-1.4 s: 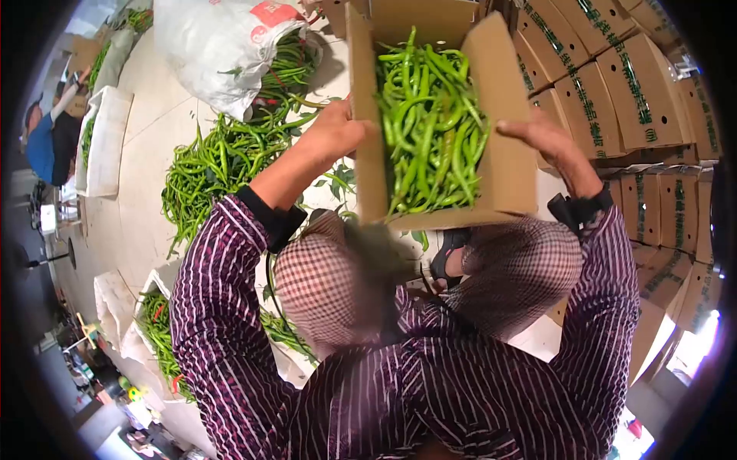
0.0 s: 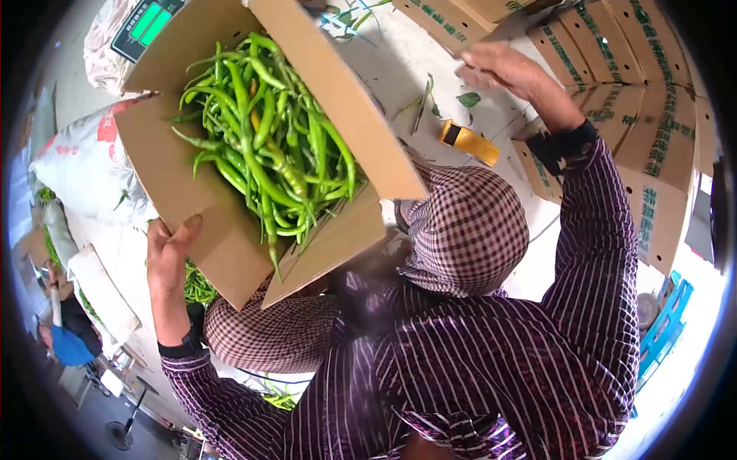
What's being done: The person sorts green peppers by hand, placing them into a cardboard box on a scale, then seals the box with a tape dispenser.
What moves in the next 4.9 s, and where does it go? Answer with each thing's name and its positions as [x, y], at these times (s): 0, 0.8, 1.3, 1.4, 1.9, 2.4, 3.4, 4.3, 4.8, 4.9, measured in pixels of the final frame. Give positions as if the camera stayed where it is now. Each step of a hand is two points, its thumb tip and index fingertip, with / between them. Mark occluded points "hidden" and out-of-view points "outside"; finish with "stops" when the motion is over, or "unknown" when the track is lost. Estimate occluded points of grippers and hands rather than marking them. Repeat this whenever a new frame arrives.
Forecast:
cardboard box of green peppers: [265, 149] [251, 142] stops
bunch of green peppers: hidden [233, 161] [211, 170] [222, 160] [199, 140] [179, 274] [252, 316] [264, 285] [275, 285] [279, 272]
long green pepper: hidden hidden [160, 166] [156, 154] [126, 117] [141, 262] [126, 271] [140, 200] [142, 249] [123, 253]
left hand: [194, 221]/[197, 209] [238, 205]/[214, 179] [221, 192]/[234, 153] [213, 218]/[231, 164] [223, 323]/[208, 238] [119, 246]/[142, 198] [55, 260]/[87, 199] [111, 357]/[109, 207] [111, 253]/[122, 217] [94, 245]/[104, 219]
right hand: [464, 54]/[451, 54] [221, 167]/[242, 131] [186, 186]/[194, 147] [187, 174]/[199, 140] [225, 224]/[197, 101] [256, 344]/[164, 219] [311, 385]/[233, 310] [295, 351]/[234, 264] [294, 344]/[264, 257] [294, 340]/[275, 256]

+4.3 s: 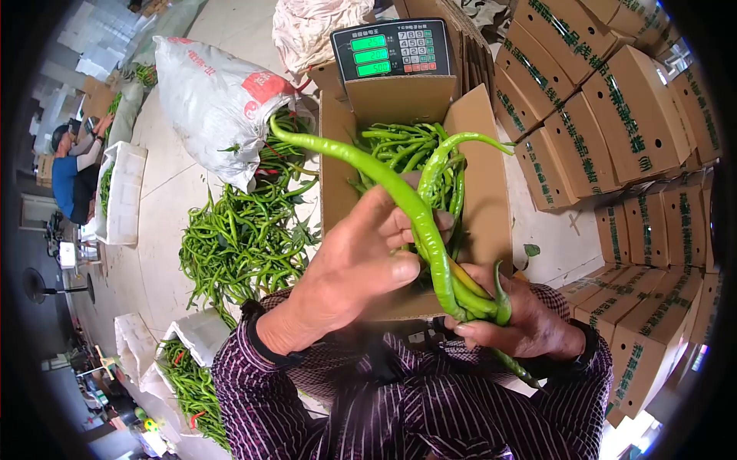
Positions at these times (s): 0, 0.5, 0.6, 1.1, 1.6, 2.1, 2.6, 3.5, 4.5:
bunch of green peppers: [470, 290] [456, 296] [460, 290] [513, 256] [495, 258] [486, 260] [611, 295] hidden hidden
long green pepper: [397, 190] [378, 219] [350, 207] [330, 166] [407, 219] [401, 232] hidden hidden hidden
left hand: [421, 272]/[427, 185] [382, 205]/[393, 191] [345, 181]/[359, 173] [355, 168]/[362, 154] [427, 230]/[450, 233] [407, 233]/[439, 225] [432, 261]/[430, 233] [366, 241]/[367, 220] [370, 206]/[374, 175]
right hand: [460, 336]/[447, 271] [451, 336]/[446, 279] [455, 332]/[448, 282] [506, 271]/[492, 245] [487, 283]/[475, 261] [478, 288]/[466, 252] [627, 258]/[619, 252] [552, 259]/[549, 251] [447, 197]/[445, 180]

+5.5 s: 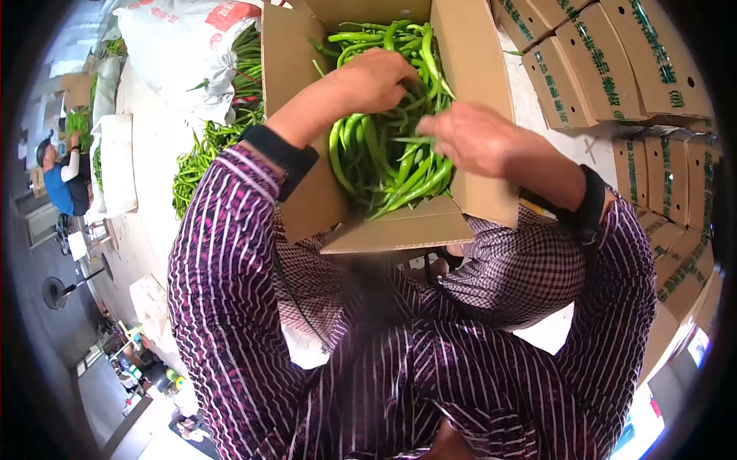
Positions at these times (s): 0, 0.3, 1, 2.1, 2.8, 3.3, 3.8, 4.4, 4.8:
handful of curved green peppers: hidden hidden hidden [385, 115] [380, 78] [427, 167] [407, 169] stops
left hand: [396, 102]/[408, 85] [393, 153]/[412, 133] [428, 51]/[427, 42] [362, 143]/[361, 111] [354, 91]/[364, 76] [390, 180]/[399, 153] outside [351, 1]/outside [359, 52]/[361, 30]
right hand: [450, 137]/[441, 131] [454, 166]/[443, 153] [454, 111]/[448, 86] [441, 154]/[443, 156] [452, 148]/[453, 146] [448, 156]/[445, 133] [413, 128]/[394, 89] [346, 62]/[339, 56] [352, 112]/[345, 106]

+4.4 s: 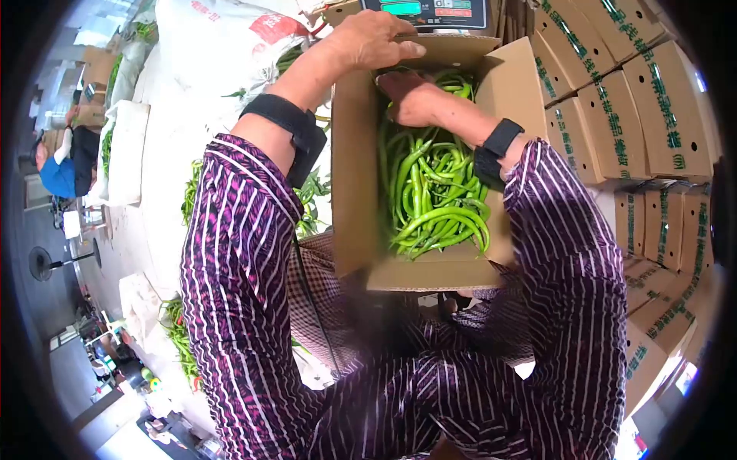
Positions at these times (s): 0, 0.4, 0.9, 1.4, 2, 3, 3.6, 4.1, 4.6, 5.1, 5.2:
yellow tape dispenser: hidden hidden hidden hidden [521, 253] hidden hidden [529, 247] [554, 150] [479, 133] [475, 133]
left hand: [424, 52]/[410, 31] [416, 100]/[418, 78] [421, 146]/[426, 96] [416, 201]/[434, 115] [414, 198]/[432, 119] [474, 133]/[444, 79] [477, 95]/[466, 55] [462, 78]/[457, 51] [460, 80]/[449, 48] [417, 92]/[427, 125] [419, 103]/[425, 133]
right hand: [399, 106]/[391, 98] [404, 157]/[397, 150] [463, 261]/[470, 241] [453, 219]/[474, 191] [519, 168]/[516, 166] [478, 193]/[488, 178] [499, 176]/[496, 165] [526, 267]/[540, 254] [542, 186]/[558, 145] [490, 167]/[494, 118] [486, 166]/[490, 117]

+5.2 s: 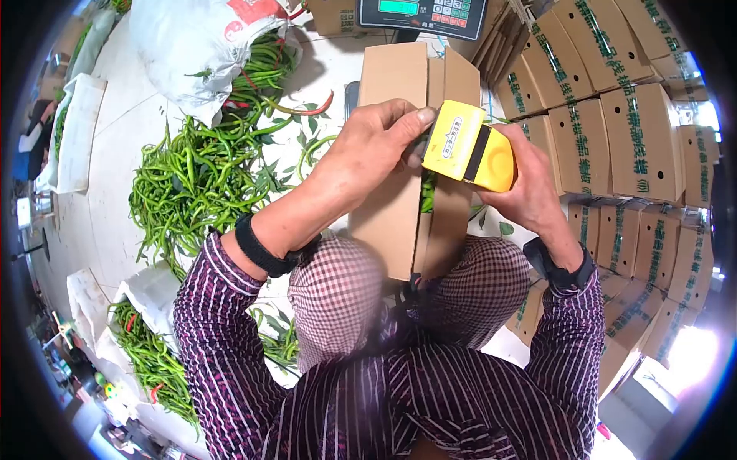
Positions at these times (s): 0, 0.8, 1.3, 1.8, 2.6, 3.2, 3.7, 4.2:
cardboard box of green peppers: [415, 163] [415, 163] [415, 163] [415, 163] [415, 163] [415, 163] [417, 175] [385, 157]
yellow tape dispenser: [470, 147] [425, 154] [427, 157] [429, 163] [428, 157] [512, 183] [504, 195] [365, 127]
left hand: [429, 111]/[426, 142] [287, 139]/[288, 152] [348, 153]/[345, 148] [435, 94]/[418, 42] [429, 90]/[424, 55] [430, 86]/[425, 46] [363, 143]/[372, 147] [341, 97]/[346, 103]
right hand: [478, 181]/[489, 133] [446, 179]/[448, 138] [446, 168]/[442, 134] [460, 176]/[465, 145] [453, 169]/[459, 141] [517, 197]/[521, 171] [505, 207]/[512, 177] [404, 145]/[402, 117]

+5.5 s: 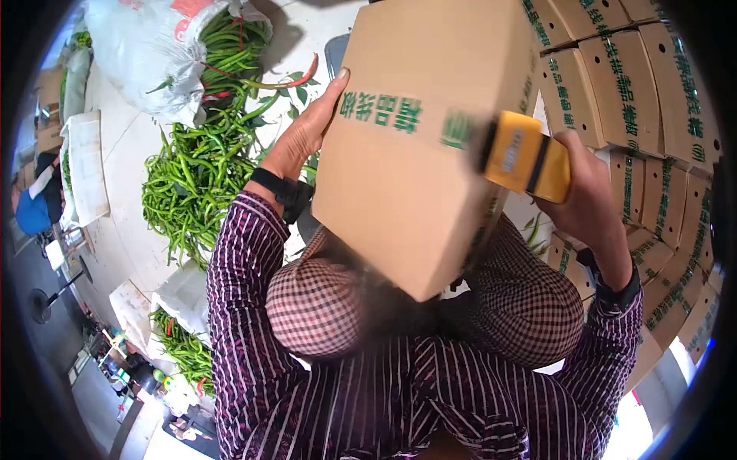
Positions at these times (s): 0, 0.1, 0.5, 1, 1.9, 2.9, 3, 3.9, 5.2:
cardboard box of green peppers: [424, 138] [413, 137] [365, 127] [354, 123] [347, 134] [401, 139] [425, 152] [397, 144] [395, 173]
yellow tape dispenser: [525, 159] [477, 133] [392, 110] [512, 169] [454, 139] [579, 144] [624, 120] [574, 103] [457, 129]
left hand: [344, 73]/[367, 87] [339, 71]/[350, 74] [304, 57]/[307, 51] [287, 55]/[290, 64] [274, 59]/[285, 69] [373, 73]/[352, 27] [477, 122]/[454, 44] [277, 129]/[293, 126] [365, 106]/[381, 118]
right hand: [533, 186]/[549, 145] [505, 170]/[520, 122] [443, 144]/[450, 82] [510, 185]/[527, 166] [477, 157]/[477, 136] [583, 159]/[569, 147] [635, 133]/[609, 116] [593, 122]/[570, 99] [460, 209]/[493, 108]

